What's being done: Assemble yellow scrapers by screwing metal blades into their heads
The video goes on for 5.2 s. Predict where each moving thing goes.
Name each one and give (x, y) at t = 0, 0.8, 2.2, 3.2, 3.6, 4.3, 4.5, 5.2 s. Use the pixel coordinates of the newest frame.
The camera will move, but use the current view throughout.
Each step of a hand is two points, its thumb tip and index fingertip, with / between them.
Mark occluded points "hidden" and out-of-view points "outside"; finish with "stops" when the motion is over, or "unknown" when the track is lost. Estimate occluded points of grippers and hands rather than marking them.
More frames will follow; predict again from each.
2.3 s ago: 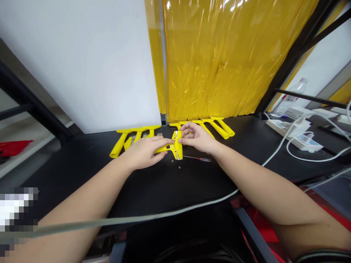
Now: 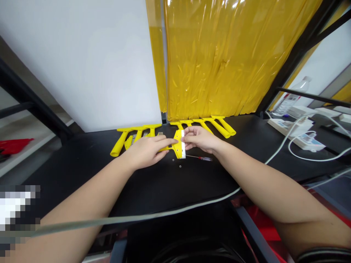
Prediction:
yellow scraper: (165, 148) (164, 147) (163, 147) (164, 146) (160, 142) (158, 141) (162, 144) (164, 143)
yellow clamp plate: (178, 145) (178, 144) (176, 143) (178, 142) (174, 138) (172, 138) (175, 141) (178, 139)
metal scraper blade: (183, 145) (183, 144) (181, 143) (183, 141) (178, 137) (176, 137) (179, 141) (182, 138)
small metal nut: (180, 167) (180, 167) (180, 167) (180, 167) (180, 167) (180, 163) (179, 139) (179, 132)
left hand: (167, 149)/(176, 143) (167, 149)/(177, 145) (165, 148)/(175, 142) (166, 147)/(177, 143) (164, 144)/(172, 140) (162, 144)/(170, 141) (165, 146)/(174, 144) (167, 146)/(175, 142)
right hand: (178, 141)/(183, 137) (179, 138)/(183, 135) (179, 143)/(177, 141) (175, 142)/(178, 142) (178, 139)/(182, 145) (183, 161)/(181, 163) (180, 141)/(181, 140) (179, 134)/(185, 129)

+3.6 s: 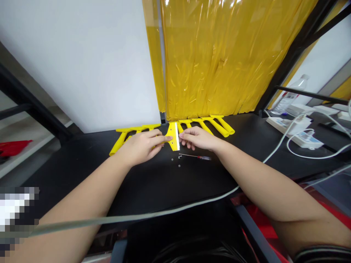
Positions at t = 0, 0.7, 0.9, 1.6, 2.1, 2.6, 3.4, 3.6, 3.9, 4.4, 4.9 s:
yellow clamp plate: (173, 137) (170, 137) (174, 140) (176, 139) (165, 132) (173, 134) (175, 135) (175, 136) (176, 136) (176, 135) (172, 129)
metal scraper blade: (177, 137) (175, 137) (178, 140) (181, 138) (169, 131) (176, 131) (178, 132) (178, 133) (180, 134) (180, 134) (175, 126)
small metal nut: (179, 166) (179, 162) (178, 138) (177, 132) hidden hidden hidden hidden hidden hidden hidden
small metal nut: (172, 159) (172, 159) (172, 159) (172, 159) (172, 159) (176, 141) (176, 140) (176, 141) hidden hidden hidden
left hand: (163, 144)/(171, 139) (161, 144)/(169, 141) (164, 146)/(173, 144) (166, 146)/(174, 142) (156, 140)/(165, 135) (163, 142)/(172, 137) (167, 143)/(175, 138) (166, 144)/(175, 139) (167, 144)/(176, 139) (167, 143)/(176, 139) (166, 140)/(174, 131)
right hand: (177, 139)/(181, 144) (182, 160)/(180, 163) (179, 140)/(180, 139) (178, 134)/(184, 128) (174, 159)/(173, 162) (176, 142)/(177, 142) (174, 145)/(177, 142) (174, 146)/(179, 139) (175, 144)/(182, 134) (175, 145)/(180, 135) (174, 139)/(177, 136)

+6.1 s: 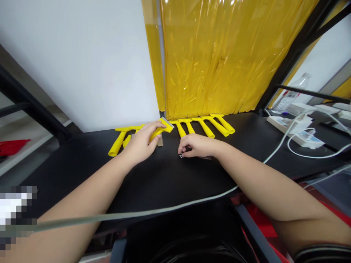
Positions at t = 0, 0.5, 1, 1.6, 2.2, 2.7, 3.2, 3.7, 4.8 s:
yellow scraper: (154, 136) (151, 144) (153, 146) (156, 149) (154, 150) (152, 149) (152, 149) (152, 150) (151, 147)
small red-handled screwdriver: (202, 157) (202, 157) (202, 157) (202, 157) (202, 157) (197, 151) (188, 143) (188, 143) (184, 127)
small metal screw: (180, 155) (179, 156) (180, 133) (178, 134) (177, 135) hidden hidden hidden hidden
small metal screw: (182, 157) (182, 157) (182, 157) (182, 157) (182, 157) (184, 148) hidden hidden (178, 139)
left hand: (161, 135)/(166, 128) (161, 133)/(156, 126) (162, 135)/(160, 128) (166, 137)/(162, 130) (166, 139)/(161, 132) (163, 136)/(157, 129) (163, 136)/(158, 130) (164, 137)/(158, 131) (162, 133)/(154, 128)
right hand: (184, 156)/(180, 156) (183, 152)/(182, 154) (180, 135)/(181, 133) (179, 136)/(180, 134) (182, 142)/(187, 133) (203, 154)/(203, 154) (194, 148)/(193, 148) (193, 147)/(192, 147) (185, 129)/(187, 129)

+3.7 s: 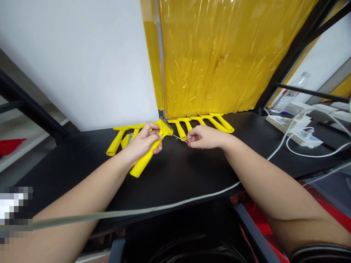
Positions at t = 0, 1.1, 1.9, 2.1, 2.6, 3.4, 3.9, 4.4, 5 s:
metal scraper blade: (167, 125) (160, 117) (159, 117) (160, 116) (160, 117) (160, 117) hidden hidden (169, 126)
small red-handled screwdriver: (187, 142) (182, 126) (182, 125) (182, 125) (183, 126) (183, 125) (182, 126) (187, 132) (183, 123)
left hand: (162, 136)/(157, 130) (160, 132)/(153, 127) (159, 132)/(151, 125) (160, 132)/(151, 125) (160, 132)/(151, 125) (160, 132)/(152, 126) (159, 135)/(154, 127) (158, 133)/(153, 126) (162, 135)/(159, 129)
right hand: (192, 146)/(191, 146) (183, 129)/(186, 128) unknown

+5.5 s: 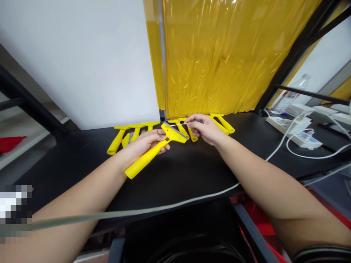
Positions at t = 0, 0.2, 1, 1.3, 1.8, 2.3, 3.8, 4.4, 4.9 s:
yellow scraper: (154, 151) (154, 151) (141, 139) (140, 139) (141, 140) (145, 142) (158, 153) (151, 147) (149, 147)
metal scraper blade: (176, 131) (175, 131) (152, 114) (151, 114) (154, 115) (158, 119) (176, 130) (162, 122) hidden
small red-handled screwdriver: (184, 123) (185, 119) (174, 142) (166, 151) (167, 158) (169, 162) (182, 127) (177, 131) (177, 129)
small metal screw: hidden hidden hidden hidden (160, 151) (165, 155) (172, 135) hidden hidden
left hand: (166, 139)/(164, 133) (165, 138)/(164, 134) (147, 125)/(147, 120) (146, 126)/(146, 119) (149, 127)/(148, 120) (153, 130)/(150, 125) (172, 141)/(168, 135) (161, 132)/(156, 126) (160, 136)/(157, 127)
right hand: (187, 125)/(186, 124) (190, 119)/(186, 117) (175, 147)/(168, 144) (165, 152)/(159, 145) (166, 153)/(161, 153) (170, 157)/(169, 160) (173, 137)/(181, 130) (178, 136)/(178, 135) (179, 131)/(177, 132)

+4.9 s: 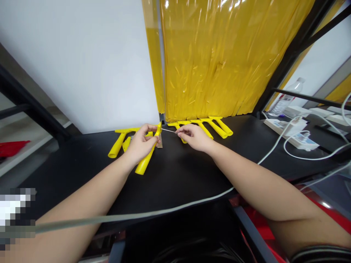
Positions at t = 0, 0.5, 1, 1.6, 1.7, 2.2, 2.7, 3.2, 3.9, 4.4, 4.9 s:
yellow scraper: (150, 150) (150, 150) (150, 149) (151, 147) (151, 148) (150, 147) (149, 149) (148, 142) (151, 143) (164, 141) (160, 144)
small red-handled screwdriver: (177, 132) (178, 131) (177, 128) (179, 128) (179, 127) (178, 128) (180, 131) (178, 129) (174, 155) (181, 143) (185, 136)
left hand: (161, 139)/(157, 131) (159, 138)/(157, 129) (159, 136)/(156, 128) (160, 135)/(156, 128) (161, 135)/(156, 128) (159, 135)/(155, 128) (161, 136)/(155, 130) (157, 134)/(154, 130) (151, 130)/(146, 123) (165, 136)/(156, 125) (165, 138)/(163, 138)
right hand: (179, 134)/(177, 135) (180, 133)/(180, 133) (180, 130)/(179, 131) (181, 124)/(182, 135) (180, 128)/(181, 132) (180, 126)/(181, 133) (178, 130)/(186, 138) (177, 128)/(188, 137) (166, 169)/(160, 152) (160, 167)/(159, 153) (182, 142)/(180, 135)

